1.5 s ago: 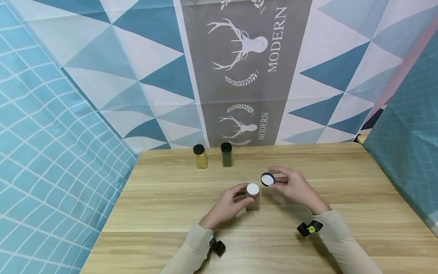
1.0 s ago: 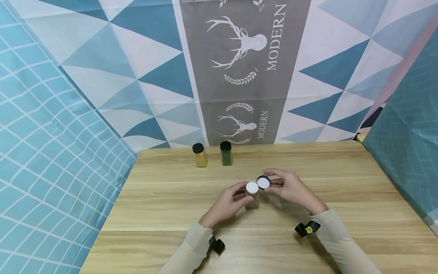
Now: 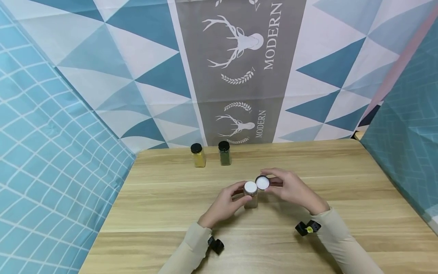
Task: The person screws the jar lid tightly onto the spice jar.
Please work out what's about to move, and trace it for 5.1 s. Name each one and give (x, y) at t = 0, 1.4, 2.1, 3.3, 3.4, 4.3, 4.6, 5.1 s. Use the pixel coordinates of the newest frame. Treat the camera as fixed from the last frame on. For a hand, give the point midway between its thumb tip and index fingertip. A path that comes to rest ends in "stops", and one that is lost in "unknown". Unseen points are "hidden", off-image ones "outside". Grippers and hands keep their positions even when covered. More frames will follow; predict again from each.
black jar lid: (262, 183) (255, 183) (251, 185) stops
right hand: (260, 183) (250, 186) (248, 191) (247, 187) stops

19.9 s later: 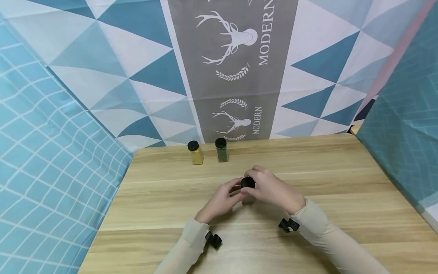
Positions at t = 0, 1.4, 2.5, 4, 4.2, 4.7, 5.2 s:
brown spice jar: (248, 198) (248, 197) (248, 197) (247, 193) (246, 191) (247, 185) (247, 179)
black jar lid: (248, 183) (248, 184) (247, 183) (246, 179) (246, 178) (245, 172) (246, 166)
left hand: (245, 187) (244, 187) (244, 188) (243, 183) (243, 181) (242, 175) (242, 168)
right hand: (239, 185) (239, 186) (238, 187) (243, 183) (242, 181) (242, 175) (243, 169)

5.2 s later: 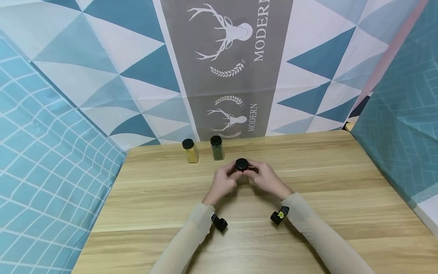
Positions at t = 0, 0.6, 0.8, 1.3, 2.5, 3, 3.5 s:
brown spice jar: (242, 177) (242, 172) (243, 171) (242, 167) (243, 158) (242, 155) (244, 153)
black jar lid: (242, 164) (242, 159) (242, 158) (242, 154) (242, 146) (241, 143) (243, 140)
left hand: (237, 166) (238, 162) (238, 161) (238, 158) (237, 149) (236, 145) (238, 143)
right hand: (238, 167) (239, 162) (239, 160) (239, 157) (241, 149) (240, 145) (242, 144)

